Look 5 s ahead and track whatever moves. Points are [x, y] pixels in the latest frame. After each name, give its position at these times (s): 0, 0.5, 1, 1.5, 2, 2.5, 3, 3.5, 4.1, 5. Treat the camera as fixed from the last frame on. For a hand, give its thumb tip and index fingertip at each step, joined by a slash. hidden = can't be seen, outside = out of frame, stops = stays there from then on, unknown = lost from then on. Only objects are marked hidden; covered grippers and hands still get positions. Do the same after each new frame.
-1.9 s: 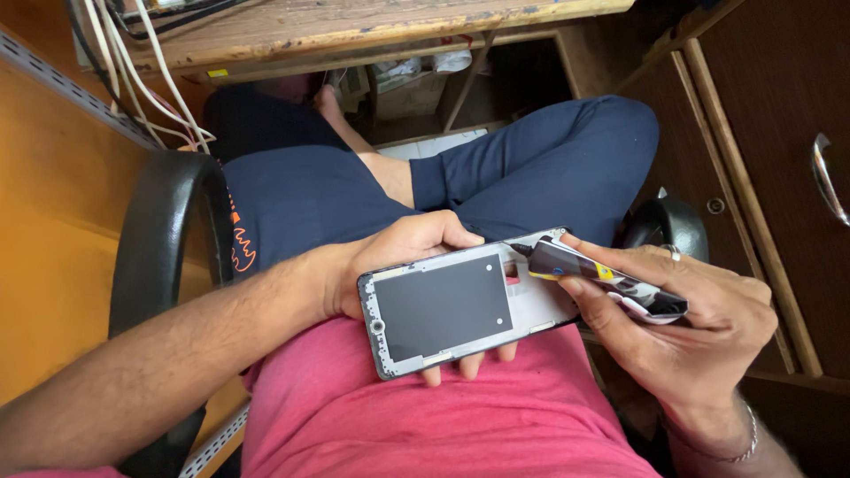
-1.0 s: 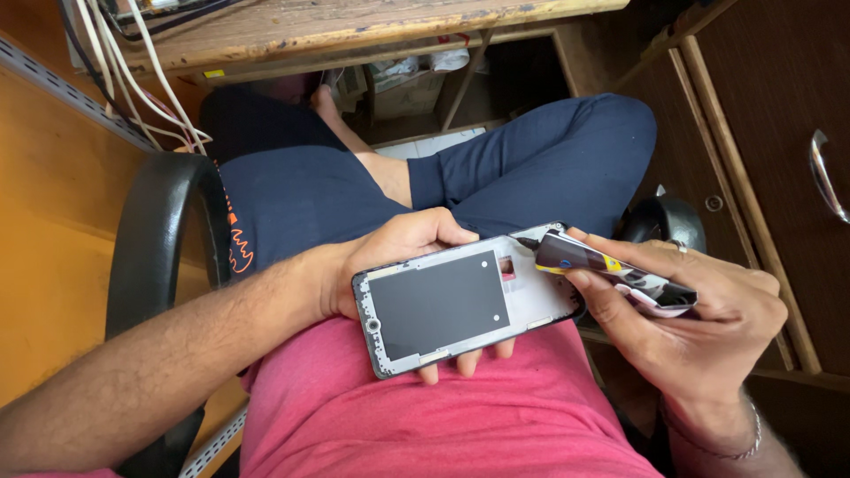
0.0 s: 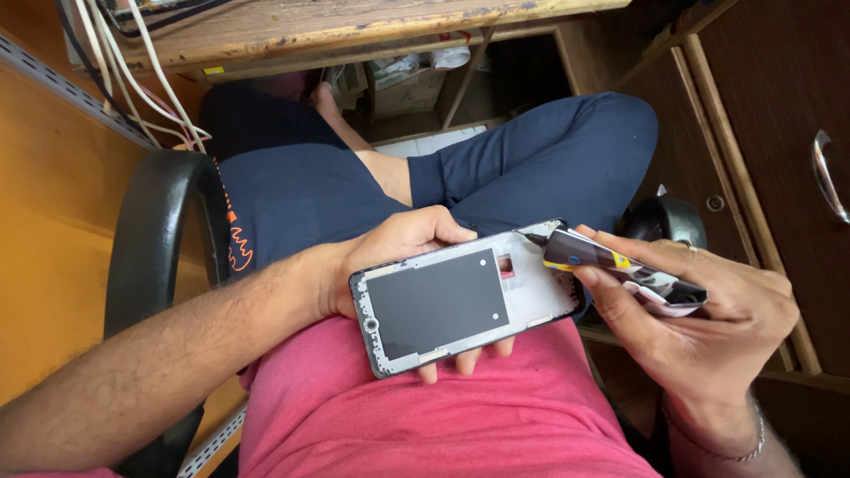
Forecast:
silver and black phone frame: [466, 297] [466, 299] [463, 298] [461, 298] [460, 297] [459, 297] [457, 298] [457, 299] [454, 300] [448, 281]
black and yellow glue tube: [620, 267] [625, 266] [631, 262] [634, 260] [640, 258] [642, 257] [647, 257] [649, 257] [644, 262] [643, 207]
left hand: [471, 237]/[518, 316] [472, 238]/[520, 317] [471, 239]/[517, 315] [470, 236]/[516, 313] [470, 237]/[518, 313] [469, 237]/[516, 312] [464, 238]/[517, 309] [465, 239]/[518, 311] [464, 242]/[514, 314] [447, 216]/[515, 279]
right hand: [587, 262]/[610, 221] [591, 261]/[614, 219] [594, 258]/[620, 219] [592, 254]/[624, 217] [599, 251]/[629, 214] [601, 252]/[632, 214] [607, 251]/[634, 214] [611, 249]/[641, 216] [612, 258]/[643, 220] unknown

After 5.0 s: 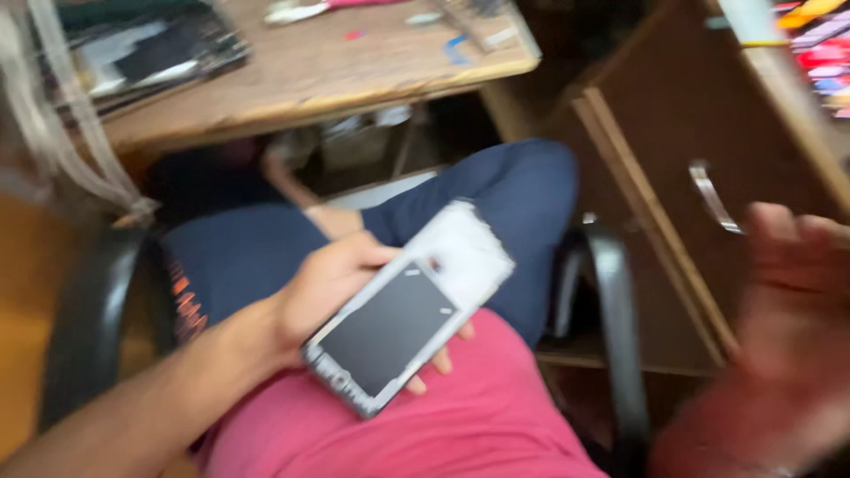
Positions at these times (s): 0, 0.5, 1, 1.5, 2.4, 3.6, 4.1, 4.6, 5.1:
silver and black phone frame: [409, 308] [472, 199] [465, 226] [442, 315] [431, 302] [441, 305] stops
black and yellow glue tube: [570, 222] [568, 203] [558, 198] [586, 184] [454, 311] [449, 308] [451, 305] stops
left hand: [401, 248]/[469, 298] [407, 128]/[512, 141] [423, 175]/[492, 150] [341, 214]/[490, 243] [347, 222]/[488, 241] [353, 221]/[491, 243] [352, 223]/[487, 245] [361, 228]/[480, 258] [362, 235]/[466, 265]

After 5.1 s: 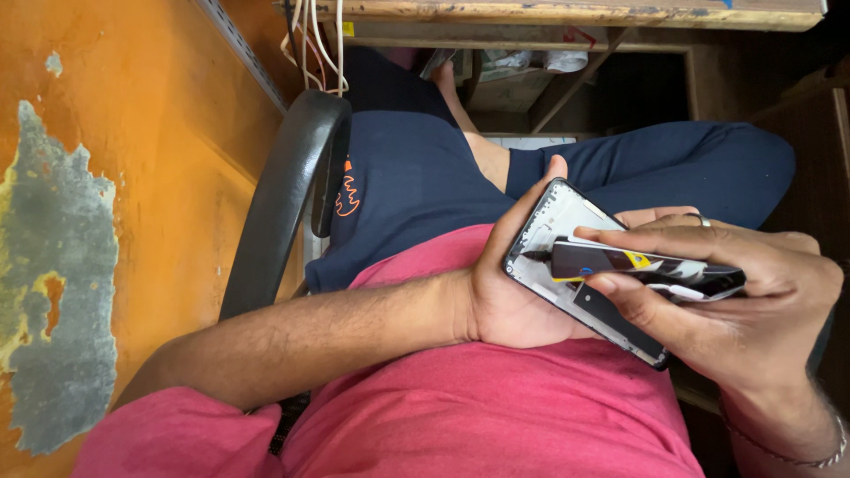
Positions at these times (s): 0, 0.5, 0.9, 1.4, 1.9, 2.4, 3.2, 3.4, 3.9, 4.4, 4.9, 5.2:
black and yellow glue tube: [640, 266] [635, 270] [643, 259] [647, 257] [649, 253] [651, 250] [654, 246] [657, 241] [661, 239] [663, 230] [664, 227] [669, 221]
left hand: [541, 170]/[652, 236] [541, 172]/[654, 238] [545, 170]/[649, 235] [543, 171]/[640, 236] [547, 167]/[630, 236] [547, 168]/[620, 233] [549, 164]/[608, 230] [550, 163]/[621, 233] [549, 161]/[609, 223] [550, 159]/[632, 225] [544, 161]/[639, 223] [544, 162]/[641, 224]
right hand: [599, 277]/[611, 229] [599, 281]/[611, 235] [604, 272]/[617, 224] [607, 264]/[627, 220] [607, 262]/[631, 215] [610, 255]/[633, 211] [613, 249]/[638, 206] [616, 246]/[640, 206] [619, 242]/[644, 204] [620, 236]/[641, 196] [622, 231]/[643, 190] [625, 224]/[647, 186]

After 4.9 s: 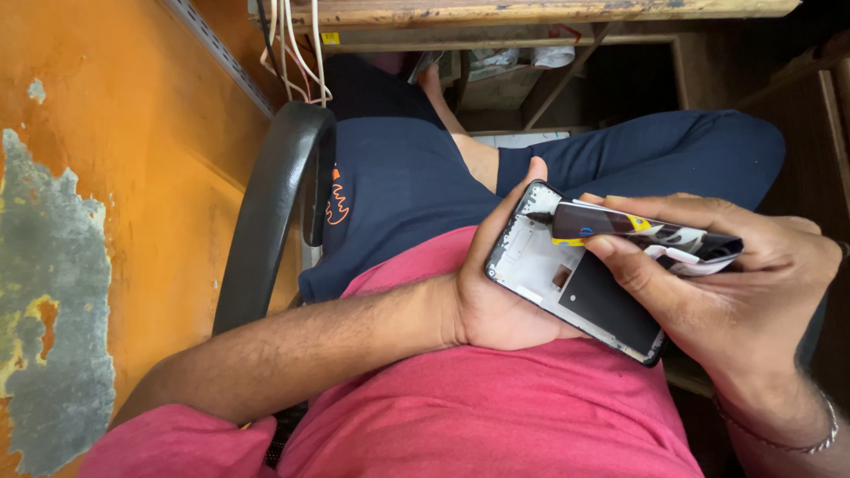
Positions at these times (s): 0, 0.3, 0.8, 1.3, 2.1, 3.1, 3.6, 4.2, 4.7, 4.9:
black and yellow glue tube: [639, 232] [644, 226] [646, 220] [654, 213] [661, 208] [655, 214] [649, 223] [658, 214] [662, 213] [654, 216]
right hand: [599, 238]/[618, 196] [601, 231]/[622, 192] [603, 224]/[628, 189] [611, 215]/[639, 178] [617, 212]/[643, 176] [612, 215]/[638, 178] [607, 224]/[635, 184] [615, 214]/[643, 176] stops

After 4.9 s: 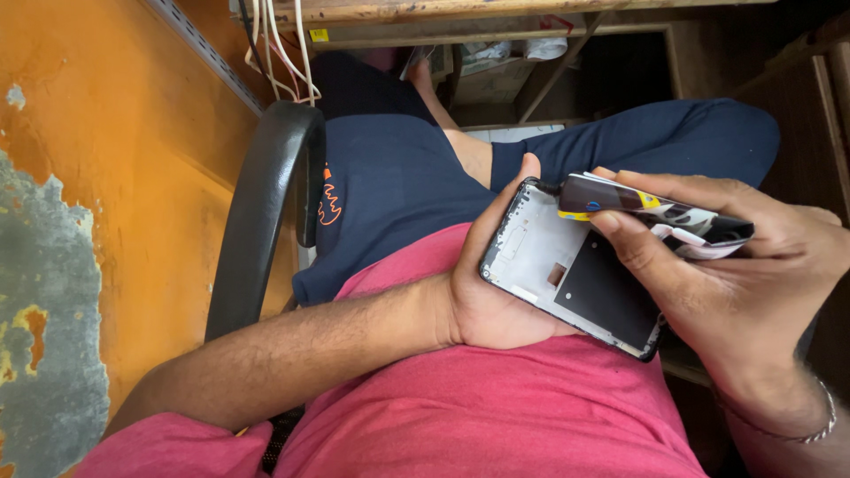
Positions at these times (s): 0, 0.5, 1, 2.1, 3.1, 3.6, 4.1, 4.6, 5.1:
silver and black phone frame: [583, 268] [582, 267] [582, 267] [590, 226] [567, 219] [573, 214] [578, 224] stops
black and yellow glue tube: [647, 208] [654, 206] [654, 208] hidden outside [621, 279] [577, 298] stops
left hand: [518, 163]/[613, 218] [516, 162]/[614, 225] [521, 162]/[612, 219] [497, 100]/[681, 135] [513, 102]/[662, 136] [533, 162]/[604, 156] [549, 174]/[608, 162] [552, 173]/[615, 167] [548, 171]/[601, 179]
right hand: [604, 208]/[633, 168] [610, 205]/[639, 169] [607, 209]/[641, 167] outside outside [582, 268]/[611, 242] [541, 289]/[559, 259] stops

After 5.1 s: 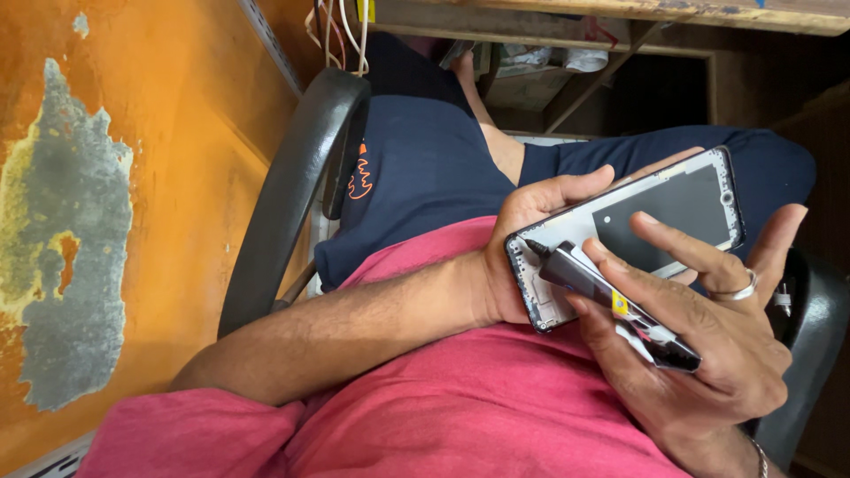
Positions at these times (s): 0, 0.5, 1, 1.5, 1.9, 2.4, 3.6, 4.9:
black and yellow glue tube: [616, 304] [615, 305] [616, 305] [623, 302] [631, 297] [634, 295] [644, 290] [665, 279]
left hand: [598, 179]/[654, 193] [600, 179]/[662, 191] [603, 177]/[674, 179] [597, 176]/[654, 198] [600, 175]/[660, 190] [599, 179]/[664, 186] [594, 175]/[666, 180] [595, 168]/[671, 170]
right hand: [579, 295]/[607, 265] [579, 296]/[609, 266] [581, 295]/[609, 269] [585, 293]/[613, 264] [592, 290]/[621, 256] [595, 285]/[625, 254] [600, 278]/[634, 245] [622, 263]/[659, 233]

